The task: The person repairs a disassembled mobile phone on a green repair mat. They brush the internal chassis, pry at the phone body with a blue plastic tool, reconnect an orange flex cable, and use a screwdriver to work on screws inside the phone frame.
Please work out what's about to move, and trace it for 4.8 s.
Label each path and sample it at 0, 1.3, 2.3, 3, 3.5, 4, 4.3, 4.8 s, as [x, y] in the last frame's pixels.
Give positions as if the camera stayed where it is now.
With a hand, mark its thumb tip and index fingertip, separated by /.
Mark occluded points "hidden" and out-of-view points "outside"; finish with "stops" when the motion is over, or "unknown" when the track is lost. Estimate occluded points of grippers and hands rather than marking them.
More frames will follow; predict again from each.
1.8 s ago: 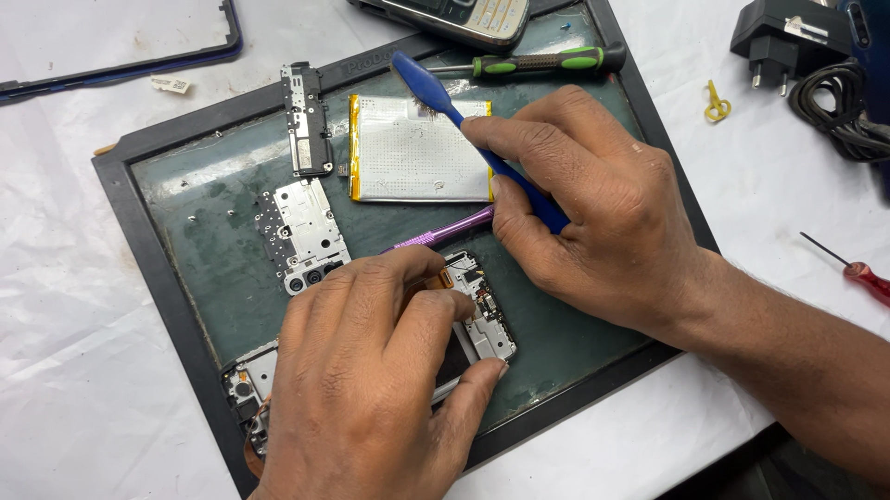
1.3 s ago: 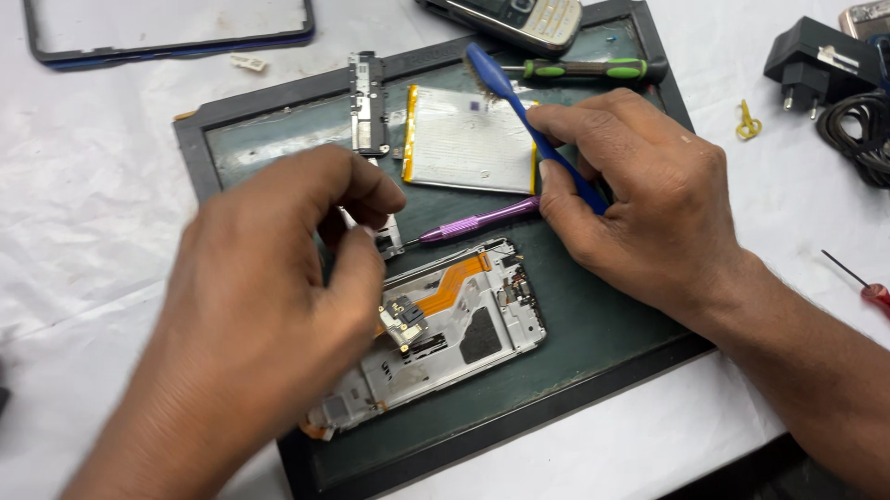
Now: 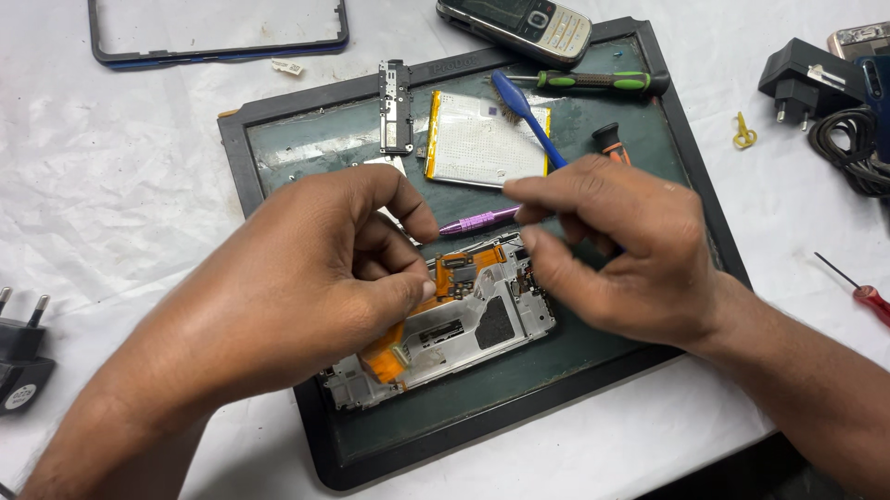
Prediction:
small circuit board with orange flex cable: [424, 299] [466, 290] [476, 280] [483, 271] [490, 218] [502, 216] [501, 203] [511, 207]
left hand: [417, 281]/[425, 255] [440, 285]/[441, 256] [455, 266]/[453, 239] [468, 257]/[455, 234] [456, 240]/[478, 210] [478, 258]/[486, 243] [467, 200]/[491, 211] [495, 255]/[497, 237]
right hand: [533, 235]/[517, 190] [532, 257]/[524, 240] [520, 245]/[514, 224] [530, 269]/[506, 208] [531, 253]/[521, 236] [537, 237]/[528, 230] [537, 231]/[528, 211] [551, 230]/[537, 215]

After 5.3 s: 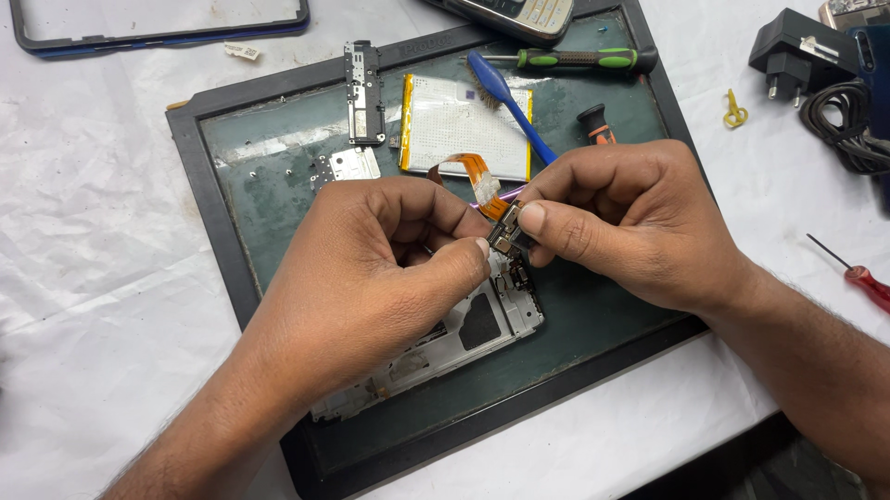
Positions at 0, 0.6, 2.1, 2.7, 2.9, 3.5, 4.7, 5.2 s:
small circuit board with orange flex cable: [494, 208] [504, 195] [507, 319] [516, 270] [511, 259] [497, 247] [493, 227] [492, 227]
left hand: [474, 250]/[485, 256] [469, 231]/[488, 224] [440, 263]/[462, 250] [452, 265]/[474, 252] [451, 262]/[472, 243] [449, 275]/[468, 236] [472, 294]/[487, 259] [470, 288]/[480, 267]
right hand: [538, 222]/[523, 219] [563, 208]/[529, 201] [557, 326]/[521, 280] [555, 283]/[532, 239] [547, 273]/[524, 227] [533, 265]/[510, 218] [532, 252]/[509, 199] [533, 244]/[506, 196]

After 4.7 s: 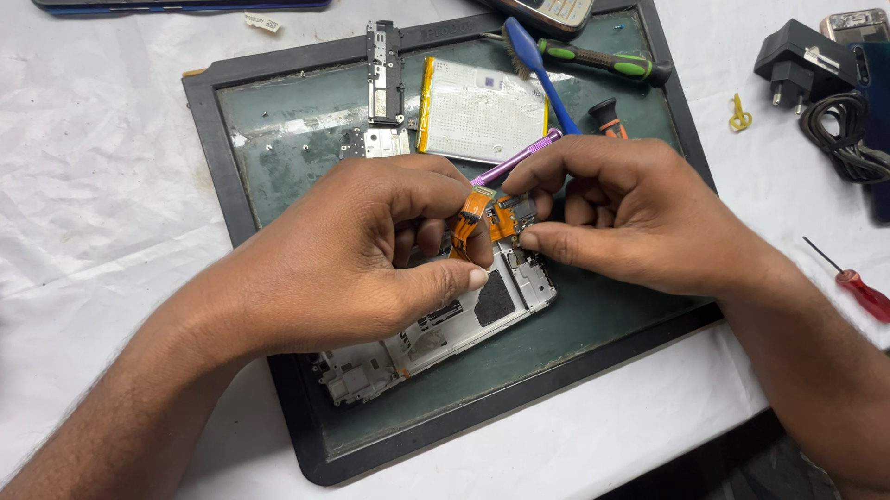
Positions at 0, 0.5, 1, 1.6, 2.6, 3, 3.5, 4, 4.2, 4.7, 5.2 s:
opened phone chassis: [432, 317] [432, 317] [432, 317] [432, 317] [437, 316] [441, 318] [446, 319] [447, 316] stops
small circuit board with orange flex cable: [498, 219] [498, 219] [495, 220] [497, 225] [502, 240] [511, 239] [509, 243] [519, 254] [522, 242] [529, 244] [530, 243]
left hand: [476, 284]/[491, 251] [475, 277]/[484, 257] [470, 272]/[477, 261] [470, 284]/[476, 272] [439, 247]/[451, 219] [462, 240]/[449, 233] [472, 243]/[463, 250] [472, 241]/[470, 239] [476, 240]/[474, 237] [484, 243]/[479, 241] [480, 246]/[473, 245]
right hand: [534, 246]/[513, 193] [536, 238]/[511, 190] [526, 241]/[503, 192] [530, 231]/[512, 206] [538, 242]/[520, 213] [551, 257]/[524, 210] [555, 264]/[521, 215] [565, 240]/[542, 212] [567, 242]/[544, 211] [588, 231]/[552, 208] [572, 246]/[544, 221]

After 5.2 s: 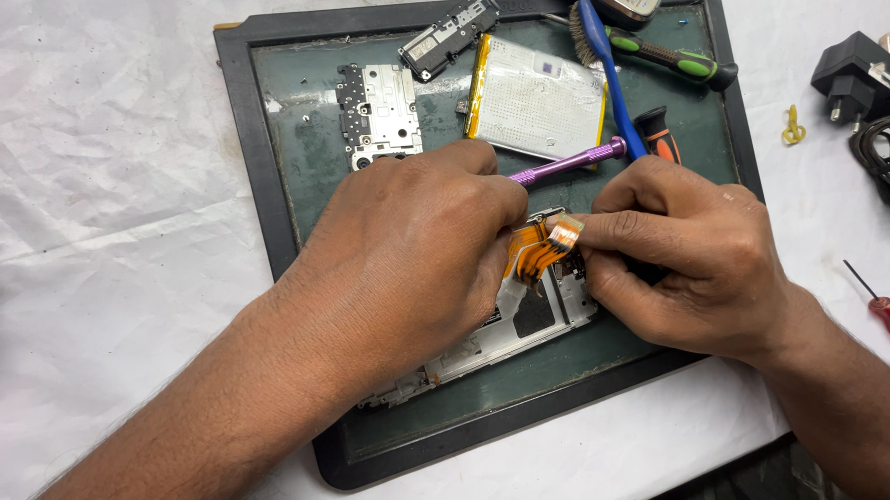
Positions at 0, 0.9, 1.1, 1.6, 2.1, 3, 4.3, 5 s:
opened phone chassis: [473, 314] [468, 311] [468, 311] [470, 311] [470, 311] [476, 311] [508, 366] [534, 359]
small circuit board with orange flex cable: [552, 243] [541, 233] [545, 234] [544, 238] [542, 238] [546, 239] [619, 354] [623, 334]
left hand: [505, 242]/[497, 240] [502, 237]/[491, 240] [501, 239]/[495, 237] [504, 237]/[502, 226] [506, 238]/[500, 228] [491, 231]/[482, 219] [648, 280]/[535, 255] [622, 260]/[525, 273]
right hand: [595, 249]/[570, 221] [601, 245]/[568, 219] [593, 249]/[567, 232] [605, 227]/[585, 213] [596, 236]/[573, 220] [564, 349]/[541, 196] [627, 246]/[629, 214] [620, 233]/[592, 174]

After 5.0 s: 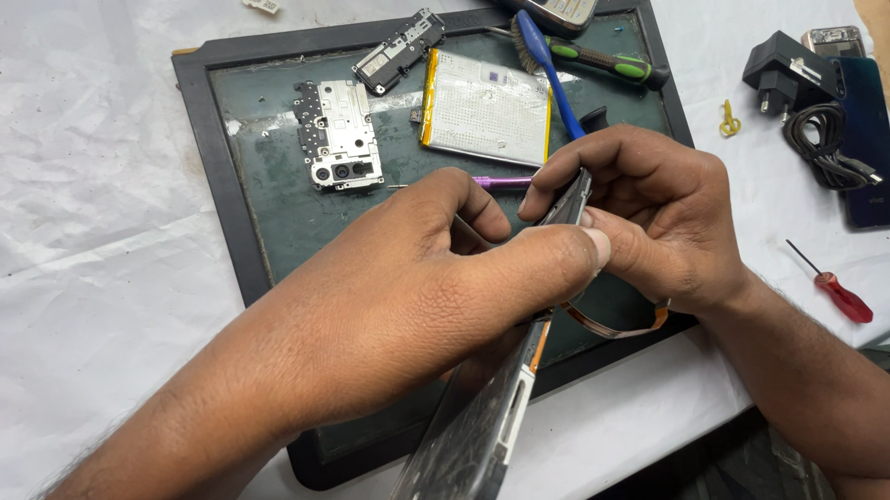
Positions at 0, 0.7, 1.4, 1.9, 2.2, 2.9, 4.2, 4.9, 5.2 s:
opened phone chassis: [508, 354] [518, 353] [478, 331] [457, 333] [448, 332] [516, 357] [525, 362] [461, 330] [447, 325]
small circuit board with orange flex cable: [591, 324] [596, 330] [579, 313] [571, 303] [561, 300] [596, 332] [596, 334] [563, 302] [558, 294]
left hand: [577, 250]/[496, 272] [596, 260]/[495, 268] [559, 229]/[527, 288] [518, 220]/[528, 297] [505, 222]/[537, 283] [578, 260]/[510, 291] [587, 264]/[509, 294] [537, 215]/[541, 266] [518, 200]/[539, 267]
right hand: [582, 228]/[553, 174] [589, 224]/[557, 177] [607, 209]/[572, 189] [594, 220]/[569, 210] [589, 225]/[568, 222] [591, 236]/[566, 195] [591, 234]/[563, 187] [600, 220]/[573, 203] [590, 218]/[561, 206]

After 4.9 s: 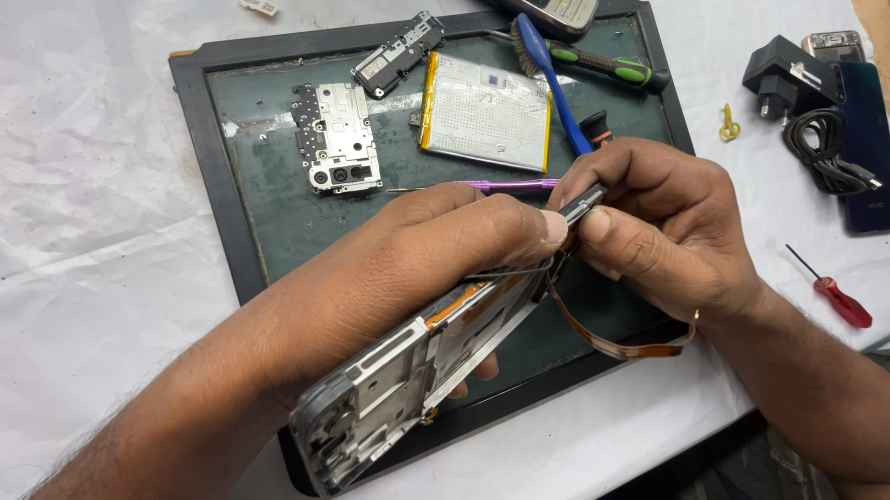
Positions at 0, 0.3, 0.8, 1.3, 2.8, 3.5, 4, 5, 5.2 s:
opened phone chassis: [459, 333] [445, 328] [431, 314] [431, 341] [428, 329] [429, 326] [427, 330] [422, 368] [429, 372]
small circuit board with orange flex cable: [562, 306] [556, 298] [544, 253] [524, 280] [507, 270] [507, 271] [505, 273] [484, 290] [483, 298]
left hand: [536, 220]/[540, 270] [517, 204]/[538, 270] [388, 306]/[466, 221] [489, 264]/[514, 286] [487, 258]/[490, 247] [486, 271]/[475, 266] [487, 261]/[480, 262] [459, 267]/[468, 244] [461, 285]/[466, 260]
right hand: [599, 223]/[572, 206] [589, 221]/[560, 209] [597, 214]/[544, 178] [577, 247]/[534, 218] [539, 259]/[509, 235] [535, 259]/[506, 232] [545, 248]/[500, 227] [522, 284]/[513, 265] [523, 293]/[512, 271]

